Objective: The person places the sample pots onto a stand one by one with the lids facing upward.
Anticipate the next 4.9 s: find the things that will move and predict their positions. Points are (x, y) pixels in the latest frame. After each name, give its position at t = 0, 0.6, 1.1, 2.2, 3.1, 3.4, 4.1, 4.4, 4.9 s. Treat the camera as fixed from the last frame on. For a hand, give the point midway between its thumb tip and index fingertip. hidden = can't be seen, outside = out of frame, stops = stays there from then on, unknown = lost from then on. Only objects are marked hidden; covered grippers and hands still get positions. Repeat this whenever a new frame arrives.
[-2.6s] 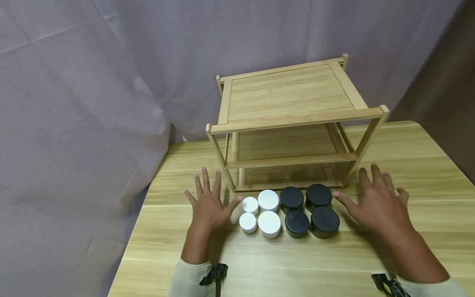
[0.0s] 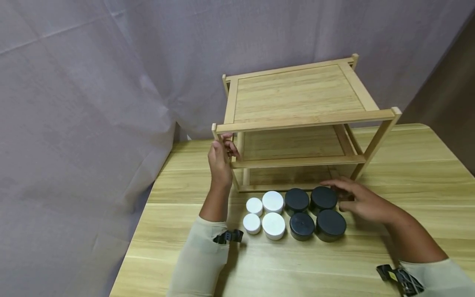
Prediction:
large black sample pot: (324, 199) (324, 199) (323, 200) (331, 195) (332, 194) (334, 193) (343, 187) (347, 184) (354, 176)
left hand: (233, 138) (234, 139) (231, 147) (233, 152) stops
right hand: (335, 192) (333, 193) (330, 195) (340, 192) (340, 193) (341, 190) (349, 183) (355, 180) (366, 169)

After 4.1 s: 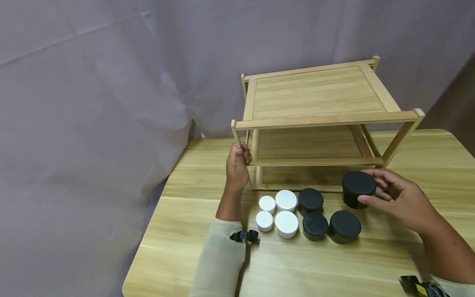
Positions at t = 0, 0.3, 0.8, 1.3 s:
large black sample pot: (358, 189) (363, 186) (372, 177) (377, 166)
right hand: (366, 185) (372, 182) (385, 171) (393, 156)

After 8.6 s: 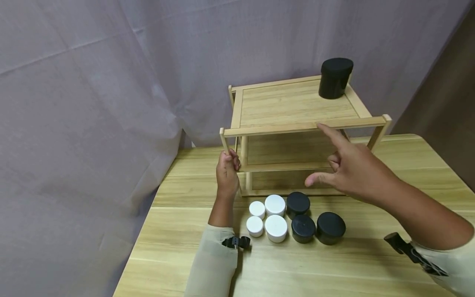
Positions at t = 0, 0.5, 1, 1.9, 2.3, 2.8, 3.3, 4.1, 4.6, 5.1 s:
large black sample pot: (330, 228) (330, 228) (330, 228) (330, 228) (330, 228) (330, 228) (331, 225) (330, 213) (330, 195) (330, 187)
right hand: (317, 152) (308, 189) (320, 201) (339, 221) (341, 223) (339, 222) (340, 219) (337, 208) (338, 192) (338, 183)

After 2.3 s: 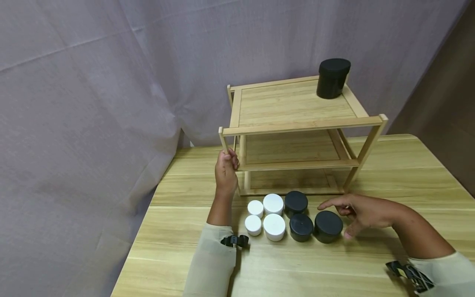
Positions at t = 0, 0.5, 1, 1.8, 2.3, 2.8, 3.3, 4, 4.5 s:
large black sample pot: (328, 226) (328, 226) (328, 223) (327, 212) (327, 194) (328, 186) (329, 180) (323, 161) (326, 144)
right hand: (338, 222) (337, 221) (337, 218) (334, 207) (335, 191) (336, 182) (337, 175) (333, 156) (341, 138)

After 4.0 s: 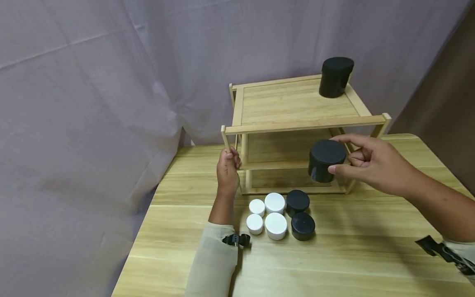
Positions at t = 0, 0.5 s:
large black sample pot: (327, 160) (330, 142)
right hand: (336, 155) (344, 137)

